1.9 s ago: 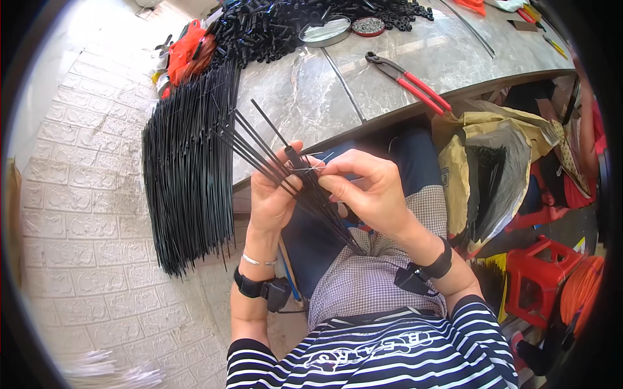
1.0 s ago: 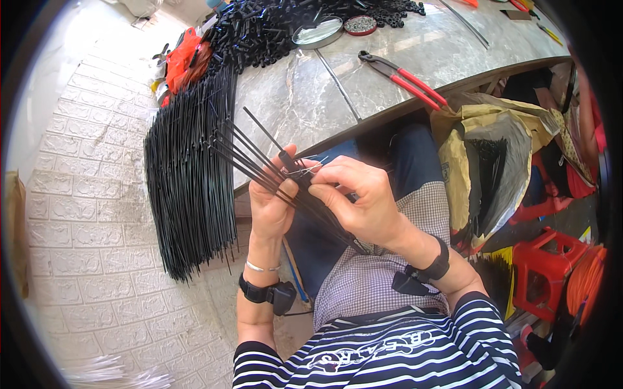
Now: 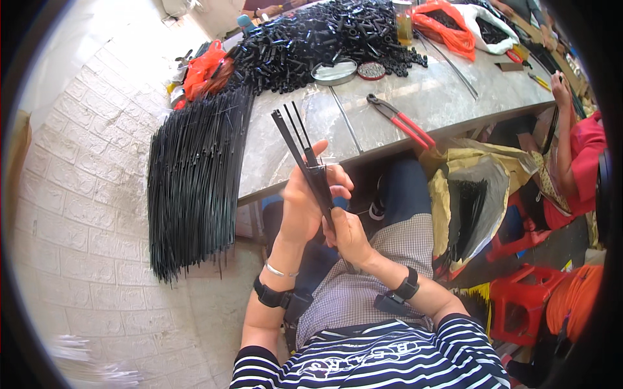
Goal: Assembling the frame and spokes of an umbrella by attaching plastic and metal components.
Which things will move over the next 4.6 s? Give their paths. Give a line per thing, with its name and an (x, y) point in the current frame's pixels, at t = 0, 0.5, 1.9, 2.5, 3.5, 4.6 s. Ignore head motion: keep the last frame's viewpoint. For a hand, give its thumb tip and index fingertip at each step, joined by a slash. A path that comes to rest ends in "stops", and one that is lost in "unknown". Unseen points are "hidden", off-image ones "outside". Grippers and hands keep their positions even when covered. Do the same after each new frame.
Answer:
black umbrella rib bundle with wired hub: (320, 189) (290, 187) (312, 170) (292, 168) (317, 168) (325, 179)
red-handled pincers: (400, 120) (400, 120) (400, 120) (386, 116) (370, 206) (372, 209)
left hand: (312, 170)/(326, 145) (262, 161)/(285, 141) (312, 167)/(324, 139) (272, 155)/(310, 148) (302, 156)/(338, 150) (307, 176)/(342, 162)
right hand: (336, 209)/(327, 232) (348, 204)/(344, 198) (324, 182)/(329, 168) (385, 134)/(395, 135) (367, 247)/(373, 226) (385, 234)/(387, 203)

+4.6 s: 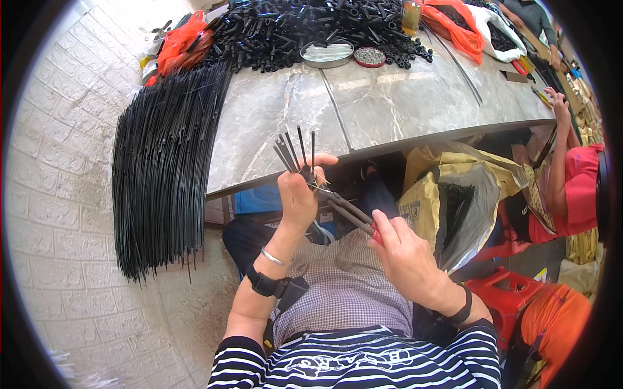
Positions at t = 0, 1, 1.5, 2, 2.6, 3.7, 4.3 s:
black umbrella rib bundle with wired hub: (309, 182) (307, 182) (307, 177) (289, 180) (296, 190) (307, 191) (304, 191)
red-handled pincers: (360, 219) (338, 135) (340, 138) (340, 214) (347, 213) (349, 231) (347, 233)
left hand: (290, 182)/(328, 160) (261, 166)/(329, 134) (283, 166)/(322, 137) (268, 187)/(298, 134) (277, 208)/(304, 145) (286, 196)/(325, 154) (282, 201)/(322, 156)
right hand: (372, 247)/(377, 213) (325, 183)/(329, 162) (335, 176)/(335, 160) (356, 240)/(347, 213) (369, 236)/(361, 207) (358, 265)/(352, 235) (357, 276)/(349, 250)

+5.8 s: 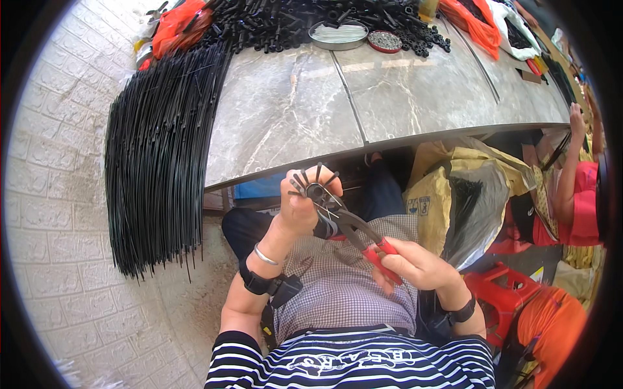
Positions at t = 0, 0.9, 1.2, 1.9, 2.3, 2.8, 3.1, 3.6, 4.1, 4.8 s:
black umbrella rib bundle with wired hub: (315, 194) (322, 186) (306, 171) (268, 287) (360, 204) (347, 168) (358, 161) (357, 163) (322, 161) (305, 159)
red-handled pincers: (364, 240) (374, 233) (376, 202) (402, 110) stops
left hand: (285, 213)/(334, 192) (318, 204)/(340, 184) (273, 151)/(332, 141) (194, 331)/(346, 265) (317, 222)/(393, 188) (343, 167)/(336, 136) (354, 163)/(350, 154) (352, 171)/(341, 162) (319, 166)/(308, 157) (306, 166)/(298, 159)
right hand: (385, 259)/(371, 264) (384, 256)/(388, 255) (387, 236)/(383, 211) (380, 156)/(388, 109) (346, 250)/(341, 249) (366, 213)/(347, 164) (355, 155)/(332, 114) (358, 152)/(320, 131) (344, 26)/(344, 26) (281, 49)/(292, 36)

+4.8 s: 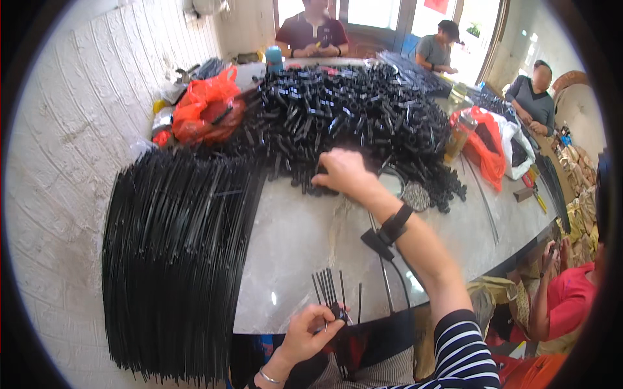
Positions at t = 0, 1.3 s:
black umbrella rib bundle with wired hub: (338, 319) (347, 342)
left hand: (338, 325)/(331, 319) (343, 342)/(336, 338)
right hand: (315, 182)/(329, 168) (406, 256)/(396, 234)

